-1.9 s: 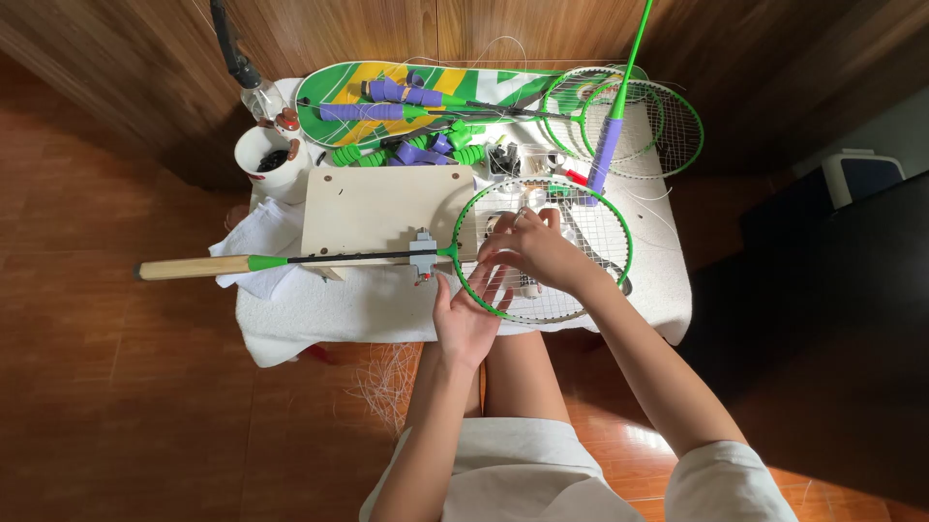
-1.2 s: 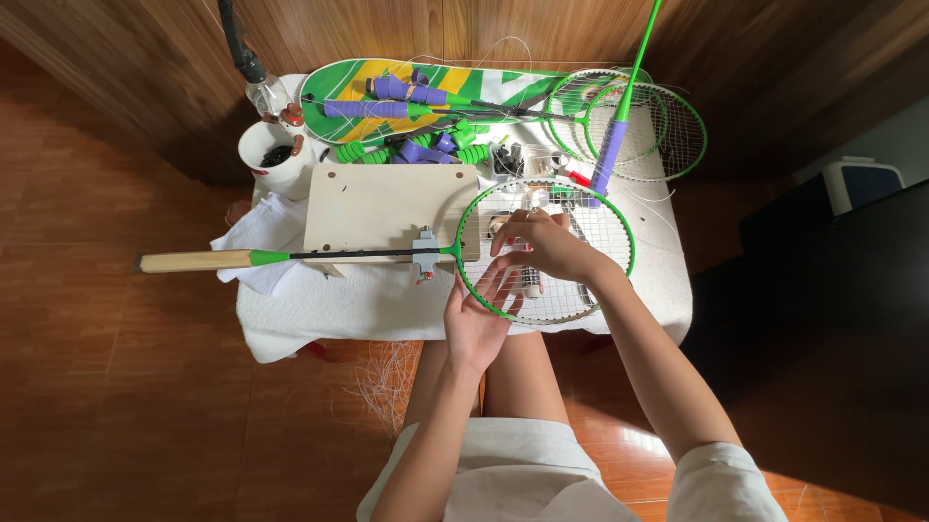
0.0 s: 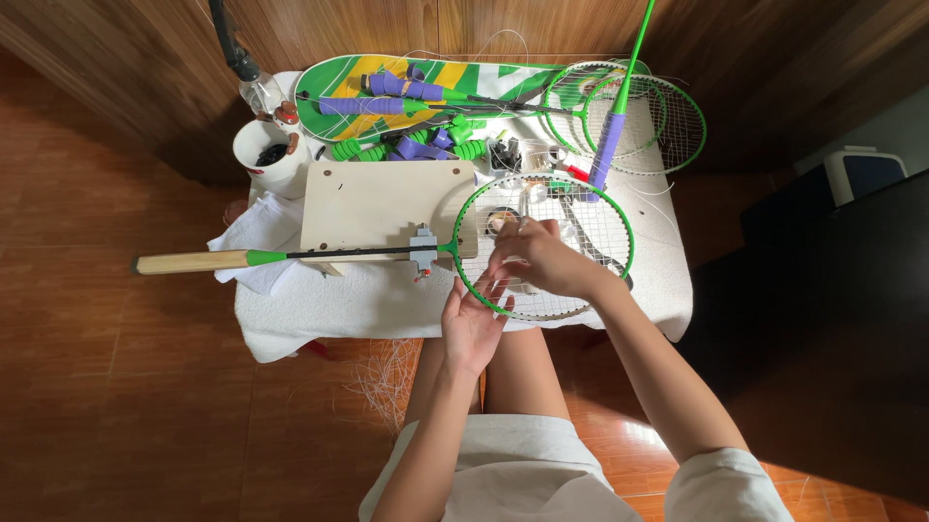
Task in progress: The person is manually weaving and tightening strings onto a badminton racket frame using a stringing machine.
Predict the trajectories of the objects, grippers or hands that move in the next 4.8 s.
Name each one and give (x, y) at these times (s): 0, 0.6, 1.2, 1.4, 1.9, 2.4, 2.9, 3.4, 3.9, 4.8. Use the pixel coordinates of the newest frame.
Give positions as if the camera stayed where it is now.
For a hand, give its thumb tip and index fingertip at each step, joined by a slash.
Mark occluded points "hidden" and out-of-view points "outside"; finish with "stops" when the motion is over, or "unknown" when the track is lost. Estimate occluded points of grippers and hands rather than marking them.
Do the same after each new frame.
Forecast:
white racket string: (492, 274) (490, 276) (488, 287) (487, 289) (499, 286) (498, 296) (504, 295) (508, 297) (508, 300) (541, 331)
left hand: (455, 279)/(491, 270) (463, 282)/(496, 271) (456, 290)/(487, 285) (458, 288)/(484, 289) (465, 289)/(496, 283) (491, 299)/(505, 290) (481, 299)/(501, 299) (471, 295)/(506, 298) (474, 297)/(506, 295) (549, 343)/(563, 353)
right hand: (503, 278)/(493, 274) (498, 283)/(494, 266) (503, 293)/(493, 289) (504, 288)/(493, 282) (510, 289)/(499, 282) (507, 289)/(502, 277) (522, 278)/(512, 285) (520, 288)/(512, 288) (528, 298)/(514, 288) (556, 339)/(540, 325)

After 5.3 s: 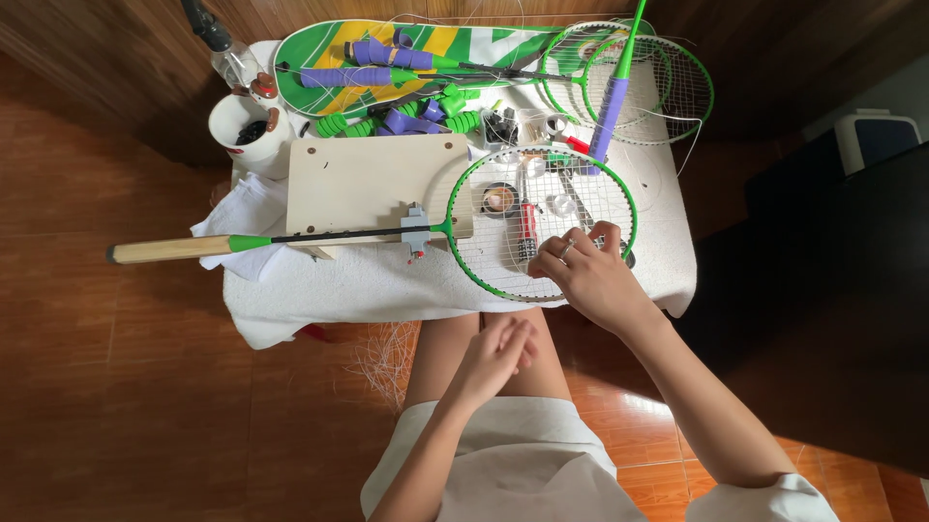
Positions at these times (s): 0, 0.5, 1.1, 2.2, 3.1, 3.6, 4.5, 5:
white racket string: (525, 290) (525, 284) (523, 287) (536, 317) (623, 367) (523, 316) (531, 317) (536, 318)
left hand: (525, 327)/(532, 337) (490, 285)/(522, 289) (498, 287)/(523, 291) (539, 338)/(543, 340) (478, 174)/(472, 175) (476, 181)/(469, 196) stops
right hand: (552, 273)/(541, 267) (550, 271)/(535, 267) (551, 274)/(534, 270) (556, 329)/(548, 322) (715, 469)/(703, 459) (535, 318)/(520, 317) unknown

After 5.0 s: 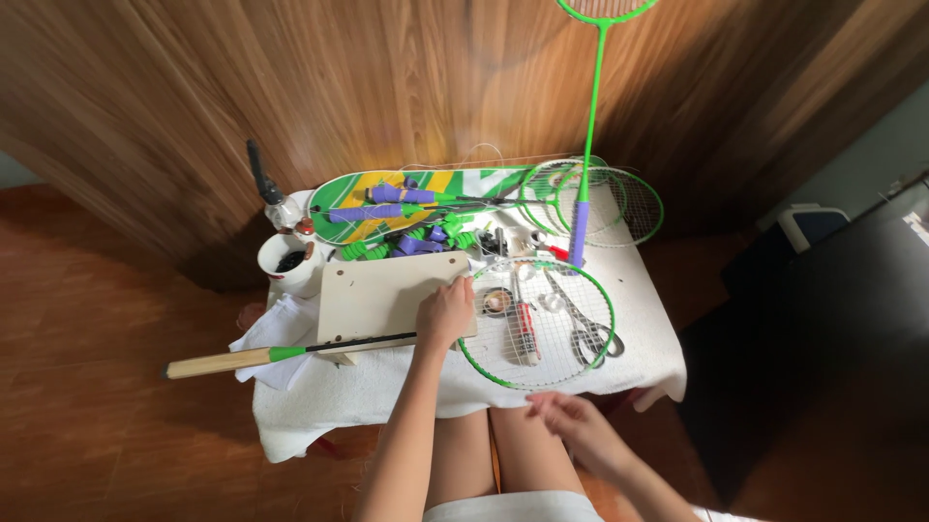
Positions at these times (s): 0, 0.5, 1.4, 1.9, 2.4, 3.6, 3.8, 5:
white racket string: (534, 403) (583, 479) (539, 411) (565, 421) (498, 424) (484, 437) stops
left hand: (470, 280)/(464, 295) (472, 277)/(465, 290) (540, 416)/(548, 420) (558, 431)/(555, 434) (489, 362)/(491, 390) (480, 352)/(480, 385) stops
right hand: (549, 405)/(532, 407) (622, 497)/(621, 485) (538, 254)/(531, 245) (517, 261)/(517, 261) (525, 260)/(522, 251) (535, 315)/(514, 316) (537, 302)/(510, 303) (525, 282)/(505, 280)

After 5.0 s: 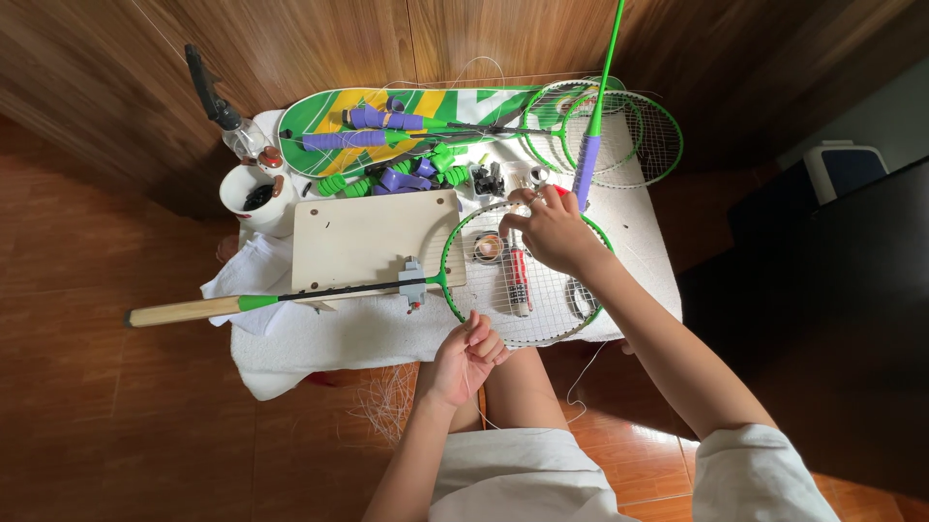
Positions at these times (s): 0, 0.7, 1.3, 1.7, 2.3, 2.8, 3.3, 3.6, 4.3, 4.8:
white racket string: (473, 399) (505, 382) (511, 384) (514, 389) (514, 389) (516, 378) (521, 369) (521, 368) (518, 367) (515, 358)
left hand: (471, 308)/(469, 344) (494, 399)/(500, 416) (501, 389)/(504, 389) (504, 393)/(505, 387) (476, 356)/(475, 346) (460, 338)/(484, 339) (458, 316)/(517, 332) (453, 322)/(506, 332) (468, 327)/(505, 333) (498, 335)/(511, 334)
right hand: (524, 231)/(502, 227) (573, 365)/(557, 322) (516, 407)/(521, 389) (518, 401)/(528, 390) (515, 377)/(534, 386) (512, 372)/(530, 381) (509, 366)/(530, 374) stops

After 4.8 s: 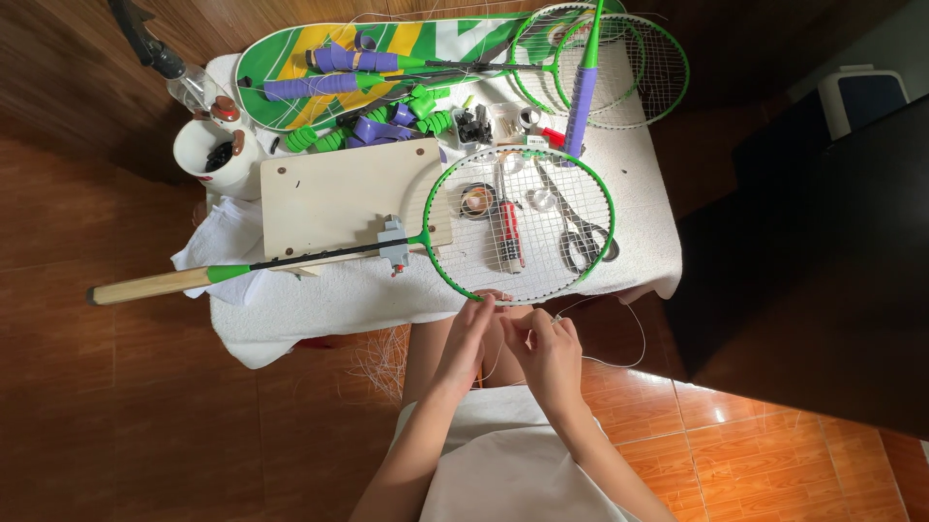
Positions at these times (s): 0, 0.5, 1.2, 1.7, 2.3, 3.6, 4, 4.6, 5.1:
white racket string: (507, 322) (503, 307) (490, 304) (498, 307) (506, 310) (486, 294) (483, 293) (486, 289) (476, 278)
left hand: (488, 299)/(502, 297) (498, 294)/(506, 300) (474, 297)/(498, 288) (473, 300)/(499, 297) (472, 301)/(497, 296) (465, 301)/(483, 284) (463, 302)/(477, 280) (461, 298)/(477, 278) (455, 290)/(479, 276)
right hand: (504, 326)/(521, 333) (507, 320)/(518, 307) (506, 322)/(502, 297) (505, 320)/(514, 295) (517, 326)/(525, 306) (496, 296)/(499, 280) (493, 297)/(490, 286) (495, 292)/(493, 279) (482, 274)/(479, 264)

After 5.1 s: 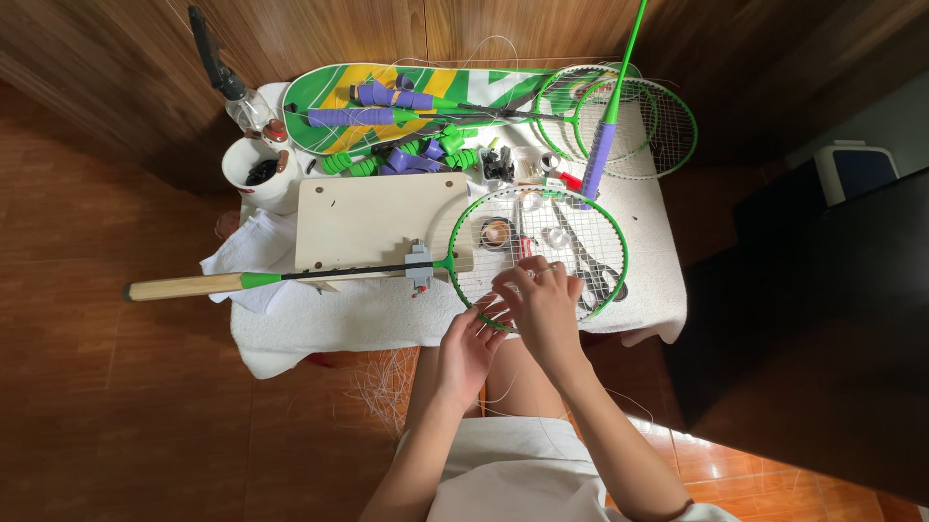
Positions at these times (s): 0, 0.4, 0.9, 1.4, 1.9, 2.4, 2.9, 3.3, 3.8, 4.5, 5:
white racket string: (493, 299) (499, 297) (495, 297) (487, 286) (511, 276) (501, 271) (506, 271) (498, 271) (505, 277) (504, 280) (497, 279)
left hand: (472, 309)/(495, 298) (469, 310)/(495, 293) (467, 314)/(490, 293) (465, 292)/(495, 286) (462, 291)/(496, 283) (463, 292)/(496, 282) (469, 293)/(492, 276) (470, 293)/(491, 276) (458, 290)/(486, 272) (462, 291)/(490, 274) (464, 294)/(492, 277)
right hand: (500, 295)/(498, 286) (508, 299)/(511, 288) (512, 306)/(504, 292) (497, 287)/(492, 277) (524, 259)/(524, 257) (507, 269)/(505, 260) (517, 274)/(514, 253) (502, 271)/(505, 255) (516, 281)/(511, 275) (511, 268)/(516, 245) (505, 284)/(504, 273)

